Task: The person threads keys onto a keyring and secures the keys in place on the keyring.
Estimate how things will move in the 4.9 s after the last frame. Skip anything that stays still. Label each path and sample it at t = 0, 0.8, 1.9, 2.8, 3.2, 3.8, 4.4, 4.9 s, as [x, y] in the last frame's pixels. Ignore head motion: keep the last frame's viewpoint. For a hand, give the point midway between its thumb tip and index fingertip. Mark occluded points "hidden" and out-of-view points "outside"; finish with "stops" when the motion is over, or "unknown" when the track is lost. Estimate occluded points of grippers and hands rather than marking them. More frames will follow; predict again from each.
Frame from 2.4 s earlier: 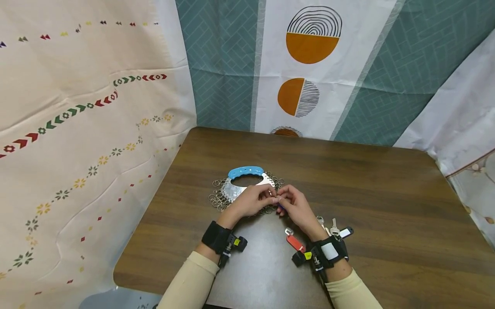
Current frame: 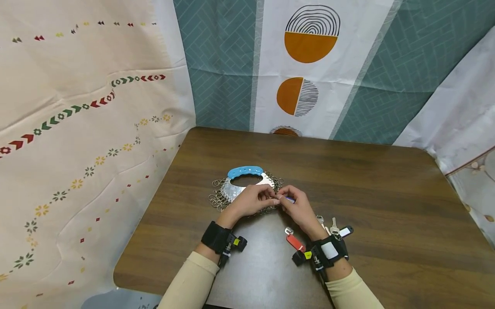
key with red tag: [294, 239] [294, 239] [294, 239] [293, 237] [289, 233] [296, 203] stops
left hand: [274, 200] [269, 176] [272, 182] [267, 190] [268, 191] [269, 199] [272, 205] [269, 191]
right hand: [275, 196] [284, 184] [307, 179] [287, 231] [286, 225] [289, 191] stops

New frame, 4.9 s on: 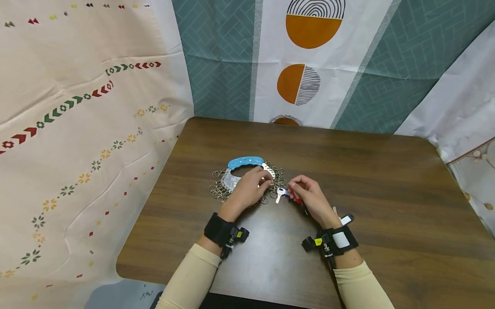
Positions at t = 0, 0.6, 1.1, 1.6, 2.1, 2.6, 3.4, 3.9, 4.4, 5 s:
key with red tag: [295, 196] [281, 202] [284, 199] stops
left hand: [269, 183] [270, 181] [273, 181] [268, 175] [275, 185] [276, 188] [276, 190] [275, 188] [279, 191] [279, 191]
right hand: [287, 185] [276, 190] [279, 188] stops

